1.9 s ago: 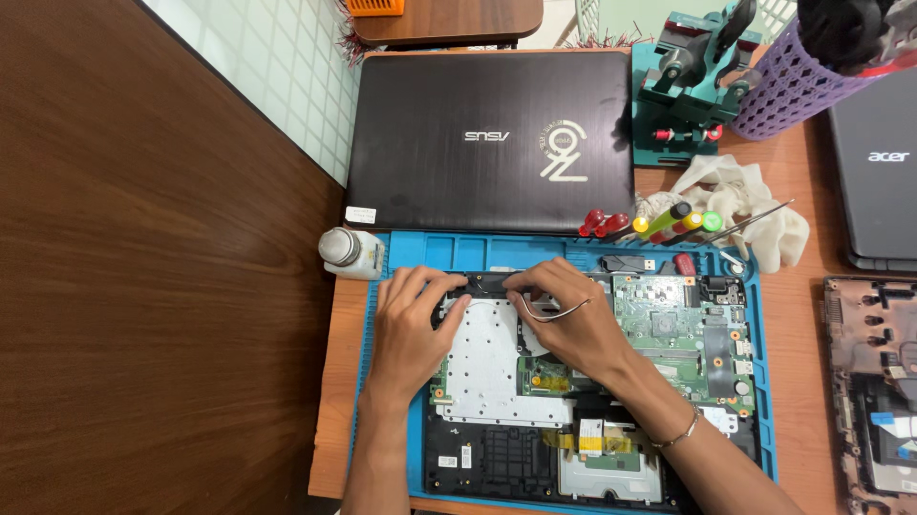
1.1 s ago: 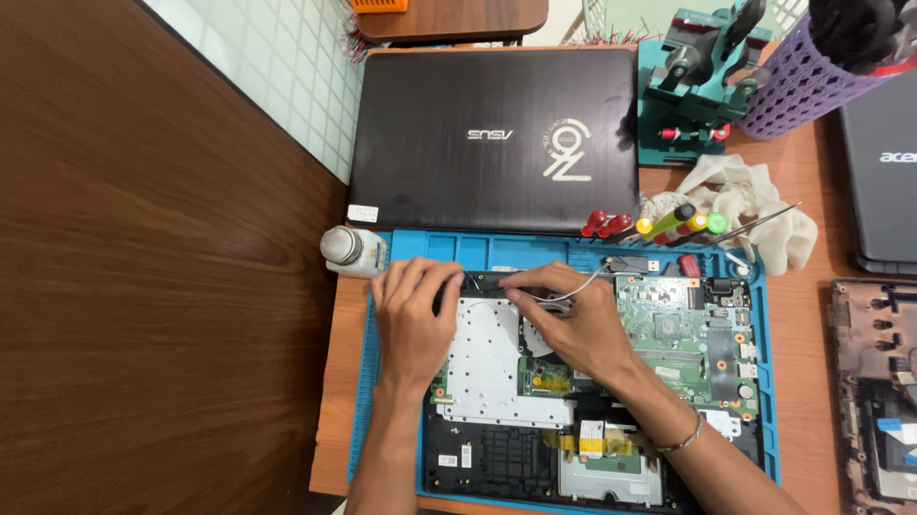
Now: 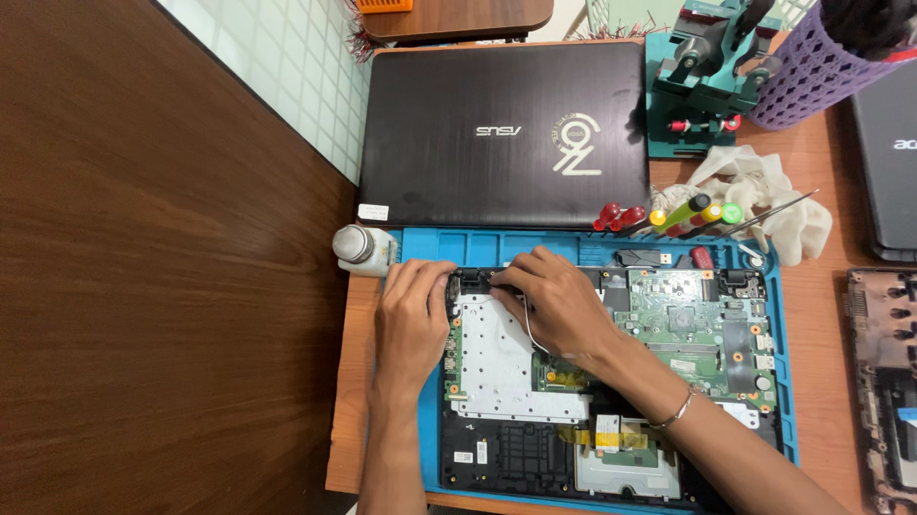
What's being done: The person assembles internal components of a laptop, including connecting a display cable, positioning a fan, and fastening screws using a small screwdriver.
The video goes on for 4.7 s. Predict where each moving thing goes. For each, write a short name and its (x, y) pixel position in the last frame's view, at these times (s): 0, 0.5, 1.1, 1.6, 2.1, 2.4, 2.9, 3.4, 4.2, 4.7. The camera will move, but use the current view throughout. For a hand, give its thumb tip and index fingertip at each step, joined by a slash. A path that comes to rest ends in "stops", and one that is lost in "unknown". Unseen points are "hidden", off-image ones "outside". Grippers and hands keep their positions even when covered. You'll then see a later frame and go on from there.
thin gray-white laptop cable: (529, 326) (550, 331) (558, 324) stops
small green and black screwdriver: (685, 212) (685, 212) (685, 212) (685, 212) (685, 212) (685, 212) (685, 212) (679, 220) (677, 237) (498, 263)
left hand: (443, 275)/(452, 268) (443, 277)/(451, 268) (443, 281)/(445, 269) (451, 283)/(453, 272) (511, 285)/(509, 271) (610, 270)/(609, 236) (693, 221)/(716, 191) (714, 229)/(699, 206) (699, 234)/(695, 211) (501, 252)/(484, 239)
right hand: (496, 297)/(499, 282) (502, 297)/(502, 284) (576, 296)/(565, 268) (625, 294)/(627, 267) (644, 293)/(646, 259) (662, 291)/(661, 260) (656, 293)/(661, 263) (655, 292)/(659, 262) (653, 292)/(656, 259) (598, 318)/(598, 271)

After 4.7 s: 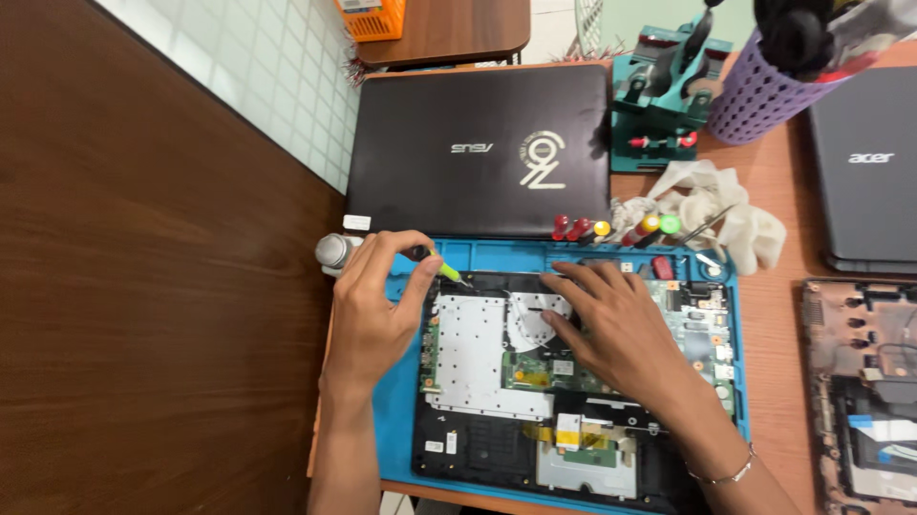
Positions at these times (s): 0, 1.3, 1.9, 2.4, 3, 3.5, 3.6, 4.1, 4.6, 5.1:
open laptop chassis with green motherboard: (572, 382) (572, 382) (572, 382) (573, 386) (575, 387) (583, 391) (584, 392) stops
small green and black screwdriver: (444, 267) (405, 279) (406, 280) (412, 279) (413, 281) (425, 277) (429, 278) hidden hidden hidden
left hand: (438, 256)/(423, 245) (398, 264)/(391, 251) (401, 266)/(396, 250) (403, 265)/(396, 251) (406, 266)/(400, 252) (434, 275)/(417, 270) (440, 276)/(423, 269) (456, 281)/(434, 288) (461, 273)/(432, 288) (420, 289)/(423, 286)
right hand: (546, 319)/(549, 276) (460, 338)/(453, 298) (463, 336)/(453, 298) (462, 332)/(463, 295) (467, 334)/(470, 294) (479, 335)/(483, 299) (480, 333)/(484, 295) (483, 333)/(466, 297) stops

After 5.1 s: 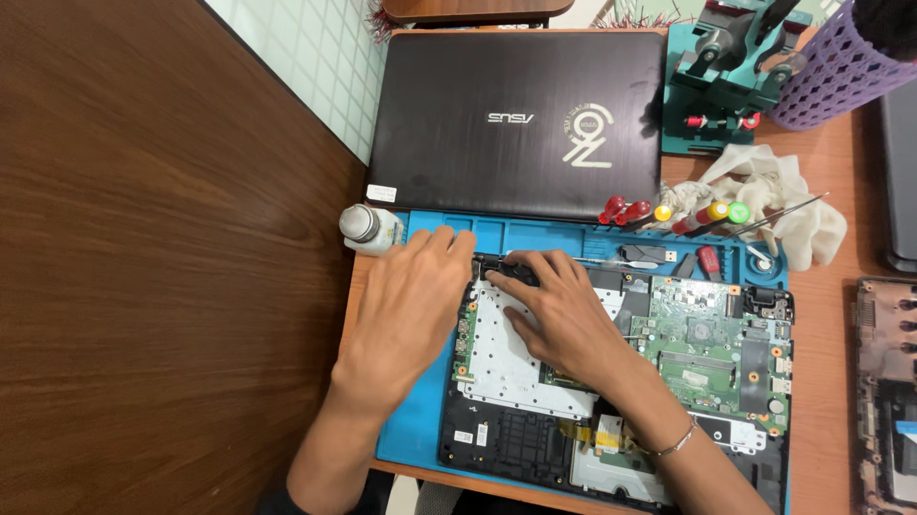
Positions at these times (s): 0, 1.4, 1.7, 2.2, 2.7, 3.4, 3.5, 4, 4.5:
left hand: (449, 268)/(452, 265) (466, 260)/(462, 262) (459, 267)/(463, 259) (456, 259)/(453, 259) (458, 261)/(454, 261) (459, 267)/(462, 254) (462, 260)/(463, 254) (462, 261)/(455, 266) (454, 269)/(455, 257)

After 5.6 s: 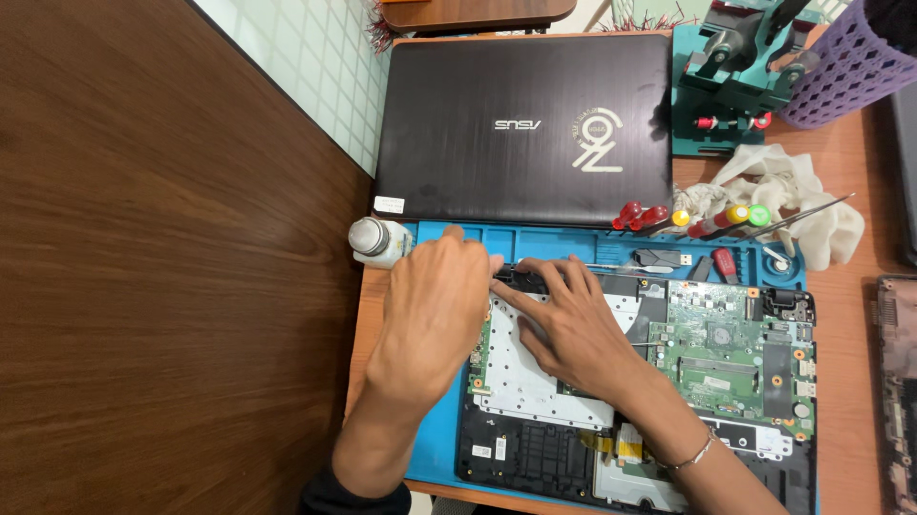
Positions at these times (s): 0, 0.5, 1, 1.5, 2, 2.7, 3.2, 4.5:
left hand: (494, 264)/(467, 282) (467, 284)/(465, 274) (465, 273)/(464, 266) (464, 265)/(447, 281) (464, 267)/(454, 278) (464, 275)/(468, 261) (468, 276)/(456, 284) (439, 250)/(424, 259)
right hand: (525, 330)/(495, 282) (526, 331)/(494, 280) (527, 331)/(495, 283) (524, 329)/(496, 282) (526, 333)/(496, 287) (525, 332)/(493, 287) (526, 333)/(494, 290) (465, 320)/(452, 286)

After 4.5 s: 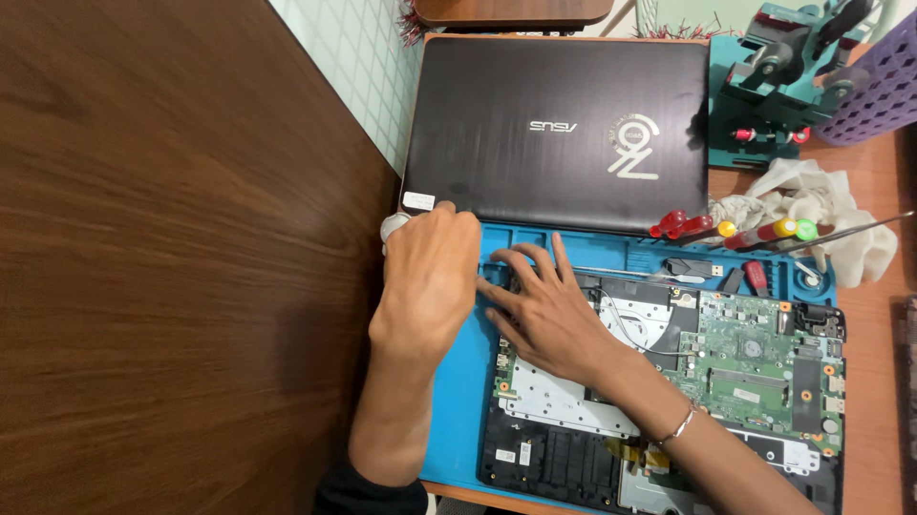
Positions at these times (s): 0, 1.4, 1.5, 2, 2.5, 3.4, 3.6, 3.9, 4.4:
left hand: (475, 243)/(459, 252) (502, 248)/(493, 257) (501, 246)/(494, 255) (499, 247)/(498, 256) (513, 275)/(520, 258) (518, 271)/(524, 260) (505, 279)/(512, 267) (501, 276)/(508, 263) (503, 290)/(500, 269)
right hand: (491, 316)/(479, 281) (535, 315)/(529, 264) (536, 314)/(530, 266) (537, 312)/(531, 262) (536, 314)/(534, 265) (537, 313)/(537, 271) (536, 314)/(534, 265) stops

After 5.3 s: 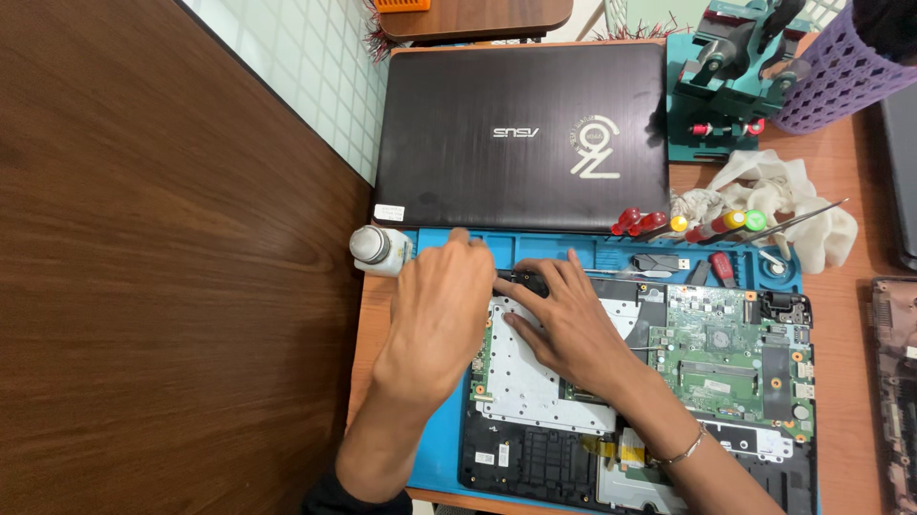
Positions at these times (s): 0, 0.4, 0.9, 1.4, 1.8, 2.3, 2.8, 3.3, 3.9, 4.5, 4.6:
left hand: (463, 288)/(466, 280) (465, 289)/(466, 283) (466, 292)/(469, 271) (467, 294)/(470, 273) (464, 293)/(467, 272) (464, 287)/(465, 277) (479, 286)/(468, 272) (468, 279)/(463, 280) (489, 268)/(465, 277) (463, 285)/(467, 265) (463, 278)/(463, 271)

